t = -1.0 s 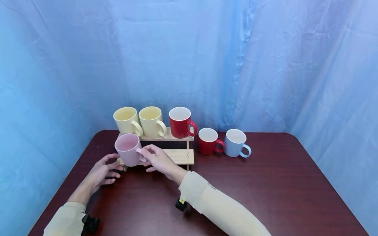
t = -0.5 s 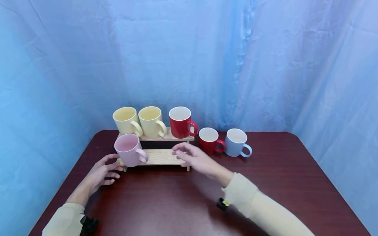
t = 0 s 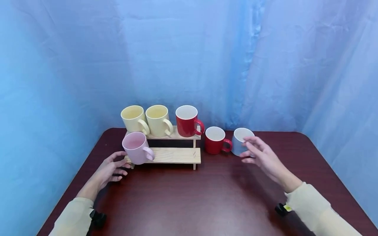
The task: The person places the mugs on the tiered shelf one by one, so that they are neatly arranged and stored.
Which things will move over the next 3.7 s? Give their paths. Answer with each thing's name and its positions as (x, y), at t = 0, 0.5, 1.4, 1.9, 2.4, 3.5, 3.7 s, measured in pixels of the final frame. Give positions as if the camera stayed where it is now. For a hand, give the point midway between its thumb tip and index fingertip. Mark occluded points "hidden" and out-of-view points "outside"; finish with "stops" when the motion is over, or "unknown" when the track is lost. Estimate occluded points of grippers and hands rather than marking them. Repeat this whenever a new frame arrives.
light blue mug: (242, 141) (242, 141) (244, 143) (243, 143) (246, 144) (221, 140) (207, 143)
right hand: (246, 142) (257, 144) (255, 148) (255, 150) (257, 151) (239, 150) (223, 152)

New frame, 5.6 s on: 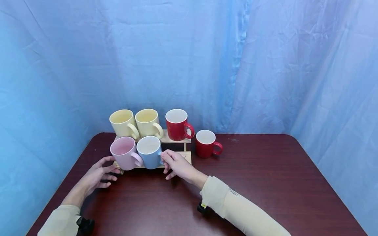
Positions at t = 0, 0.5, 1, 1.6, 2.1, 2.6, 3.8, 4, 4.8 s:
red mug with white interior: (205, 144) (205, 144) (205, 144) (205, 144) (205, 144) (205, 144) (206, 147) (206, 150) (202, 162)
right hand: (164, 158) (164, 156) (197, 142) (225, 142) (221, 144) (217, 147) (218, 153) (219, 156) (218, 167)

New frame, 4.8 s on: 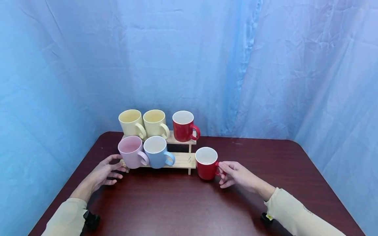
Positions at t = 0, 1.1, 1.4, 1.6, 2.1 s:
red mug with white interior: (207, 163) (189, 151) (186, 153) stops
right hand: (222, 169) (204, 159) stops

